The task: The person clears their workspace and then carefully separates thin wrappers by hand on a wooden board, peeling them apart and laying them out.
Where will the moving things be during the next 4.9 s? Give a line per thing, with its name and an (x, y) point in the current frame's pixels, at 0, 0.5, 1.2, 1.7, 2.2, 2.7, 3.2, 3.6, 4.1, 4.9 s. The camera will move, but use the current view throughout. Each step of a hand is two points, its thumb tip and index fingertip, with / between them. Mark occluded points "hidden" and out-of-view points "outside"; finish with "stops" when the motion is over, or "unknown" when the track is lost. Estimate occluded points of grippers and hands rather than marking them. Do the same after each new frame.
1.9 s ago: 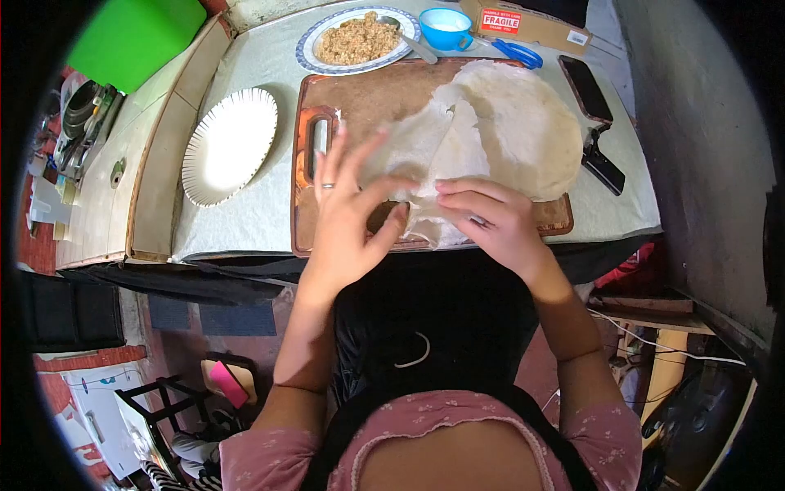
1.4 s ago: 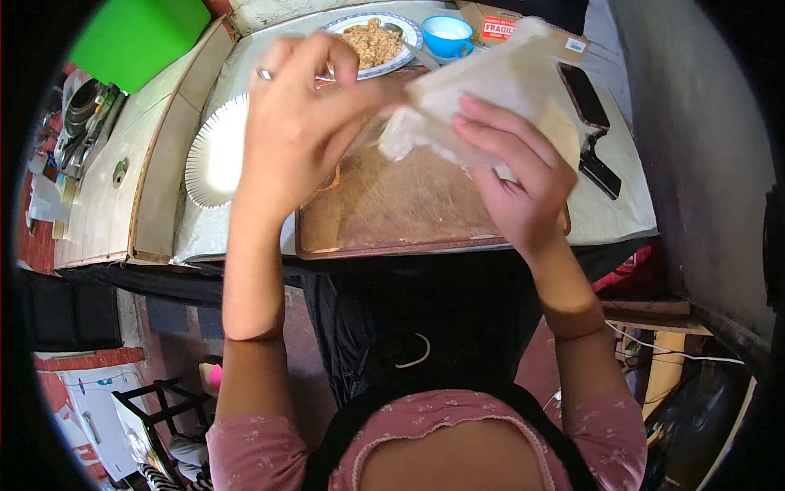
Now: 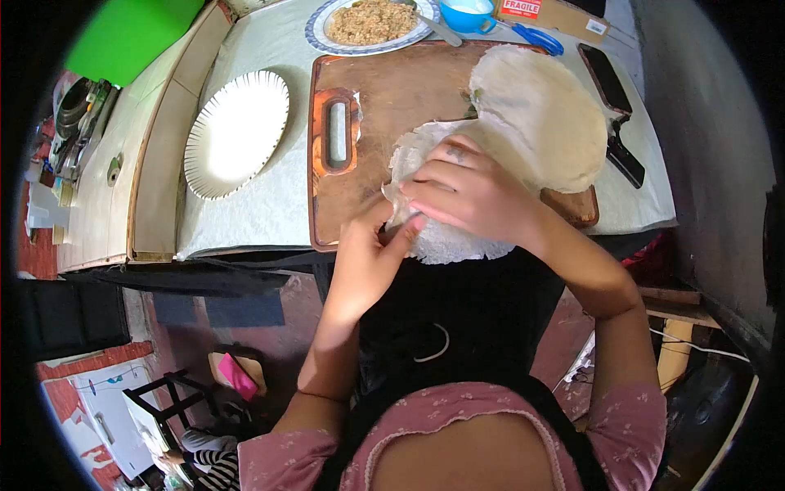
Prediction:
thin round white wrapper: (456, 193) (459, 196) (462, 198) (461, 199) (441, 221) (457, 256) (429, 201) (413, 171) (425, 169) (428, 186)
thin round white wrapper: hidden hidden hidden hidden (497, 217) (524, 235) (537, 180) (555, 174) (575, 177) (550, 209)
left hand: (420, 221)/(416, 215) (426, 230)/(422, 221) (421, 230)/(418, 221) (408, 201)/(407, 192) (416, 202)/(417, 181) (419, 238)/(431, 195) (378, 206)/(373, 163) (342, 182)/(342, 148) (359, 179)/(357, 158) (476, 197)/(493, 159)
right hand: (425, 209)/(410, 193) (431, 208)/(410, 185) (432, 203)/(414, 187) (417, 194)/(422, 173) (445, 184)/(463, 169) (499, 205)/(537, 209) (545, 163)/(553, 190) (594, 156)/(586, 176) (618, 154)/(607, 164) (521, 188)/(504, 164)

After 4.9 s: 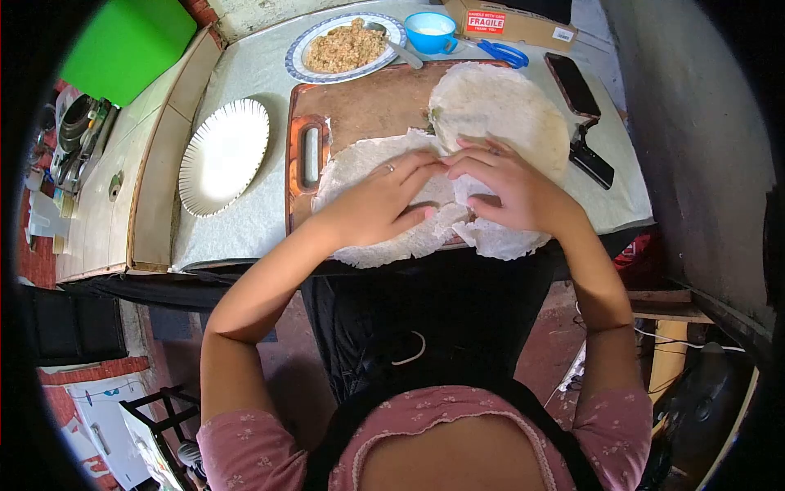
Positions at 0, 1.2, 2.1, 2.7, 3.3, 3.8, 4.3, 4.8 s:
stack of thin round wrappers: (499, 117) (499, 117) (499, 117) (506, 116) (510, 114) (491, 161) stops
thin round white wrapper: (505, 215) (489, 257) (387, 205) (379, 192) (340, 141) stops
left hand: (431, 208)/(446, 171) (429, 210)/(445, 170) (335, 204)/(323, 187) (340, 154)/(334, 129) (340, 126)/(330, 101) (421, 198)/(419, 172) (427, 200)/(414, 163) (416, 211)/(402, 165)
right hand: (476, 197)/(457, 175) (485, 283)/(474, 274) (464, 180)/(468, 155) (509, 160)/(513, 144) (490, 184)/(495, 171) (449, 237)/(459, 233) (456, 226)/(464, 211) (458, 211)/(467, 205)

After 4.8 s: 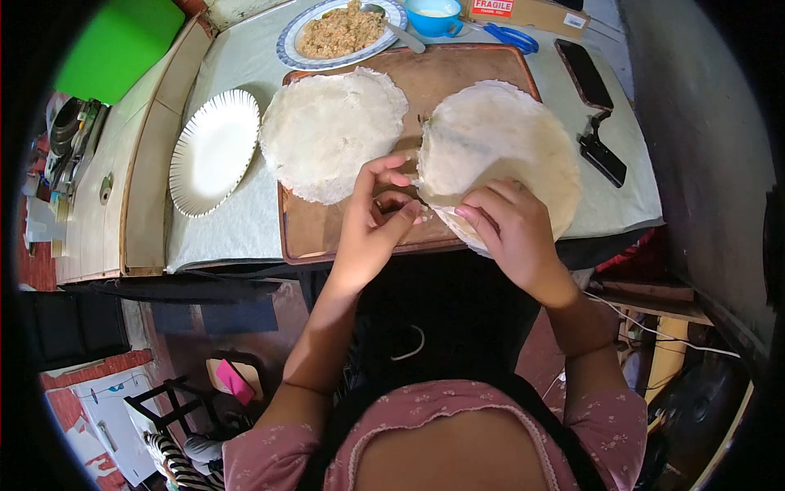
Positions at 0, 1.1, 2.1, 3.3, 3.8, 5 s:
stack of thin round wrappers: (498, 160) (500, 161) (505, 159) (504, 173) (501, 171) (510, 189)
thin round white wrapper: hidden hidden (473, 167) (497, 138) (505, 138) (516, 156)
left hand: (418, 211)/(402, 160) (450, 253)/(453, 219) (456, 207)/(451, 174) (462, 175)/(456, 146) (465, 181)/(445, 146) (482, 156)/(446, 111)
right hand: (463, 213)/(473, 205) (460, 199)/(452, 174) (465, 170)/(469, 145) (483, 163)/(485, 137) (502, 157)/(494, 135) (453, 122)/(485, 118)

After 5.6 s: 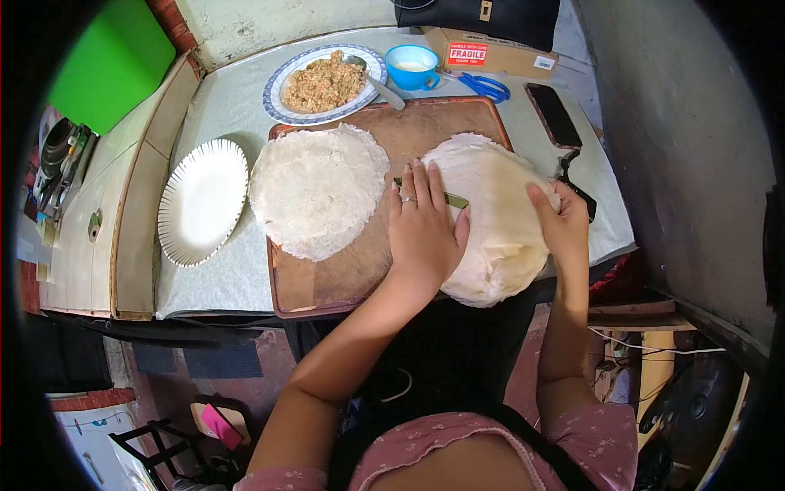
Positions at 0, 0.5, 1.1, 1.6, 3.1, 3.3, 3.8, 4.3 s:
thin round white wrapper: (513, 215) (523, 210) (531, 218) (546, 234) (517, 215) (518, 221) (522, 233) (521, 237)
left hand: (462, 208)/(428, 164) (488, 192)/(482, 154) (494, 192)/(477, 152) (493, 192)/(477, 153) (473, 238)/(480, 220) (478, 238)/(481, 210) stops
right hand: (530, 187)/(527, 190) (480, 139)/(497, 164) (541, 190)/(536, 196) (575, 222)/(569, 220) (501, 234)/(507, 218) (492, 232)/(497, 214) (494, 240)/(499, 221) (498, 243)/(502, 224)

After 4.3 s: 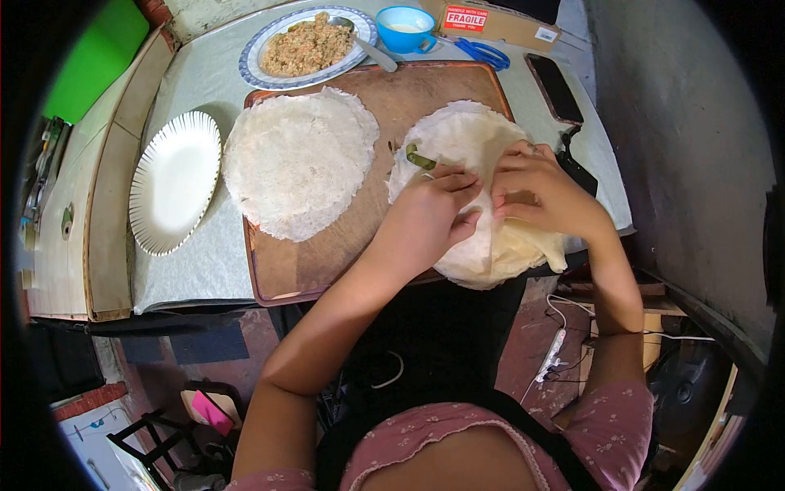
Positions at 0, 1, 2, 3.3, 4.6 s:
stack of thin round wrappers: (464, 191) (469, 193) (468, 192) (492, 204) (525, 202)
thin round white wrapper: (525, 215) (532, 213) (535, 205) (560, 236) (485, 199)
left hand: (474, 214)/(478, 186) (480, 239)/(494, 208) (461, 287)/(482, 271) (470, 254)/(470, 184) (411, 212)/(408, 169)
right hand: (500, 221)/(505, 201) (542, 186)/(542, 154) (526, 256)/(510, 256) (568, 224)/(557, 228) (526, 161)/(523, 140)

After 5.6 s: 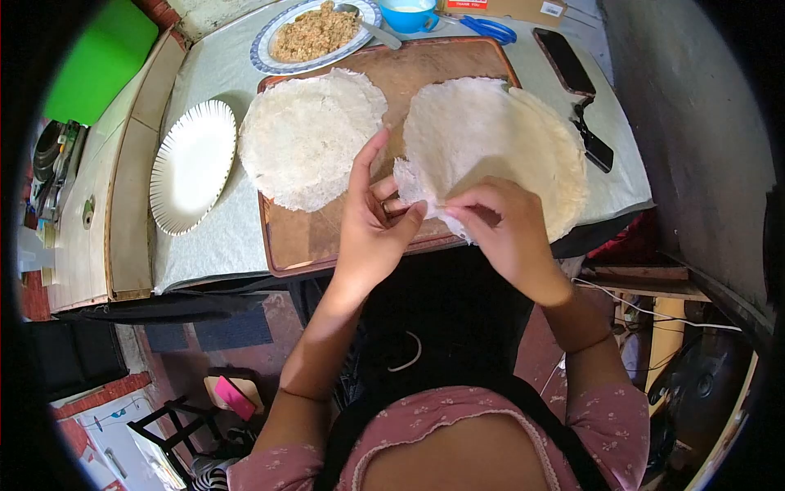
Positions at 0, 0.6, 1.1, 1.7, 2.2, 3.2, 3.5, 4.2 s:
thin round white wrapper: (472, 157) (474, 161) (483, 171) (485, 187) (485, 205) (525, 179) (568, 173) (318, 135)
thin round white wrapper: hidden hidden hidden (450, 247) (415, 227) (390, 195) (369, 183) (296, 329)
left hand: (424, 210)/(381, 130) (439, 195)/(388, 125) (438, 218)/(410, 135) (434, 191)/(409, 105) (397, 182)/(405, 127) (339, 163)/(334, 145) (312, 164)/(306, 159) (287, 327)/(289, 314)
right hand: (455, 212)/(460, 205) (455, 203)/(454, 175) (463, 195)/(450, 166) (464, 176)/(458, 153) (474, 174)/(484, 167) (561, 152)/(557, 152) (614, 153)/(608, 158) (291, 154)/(289, 145)

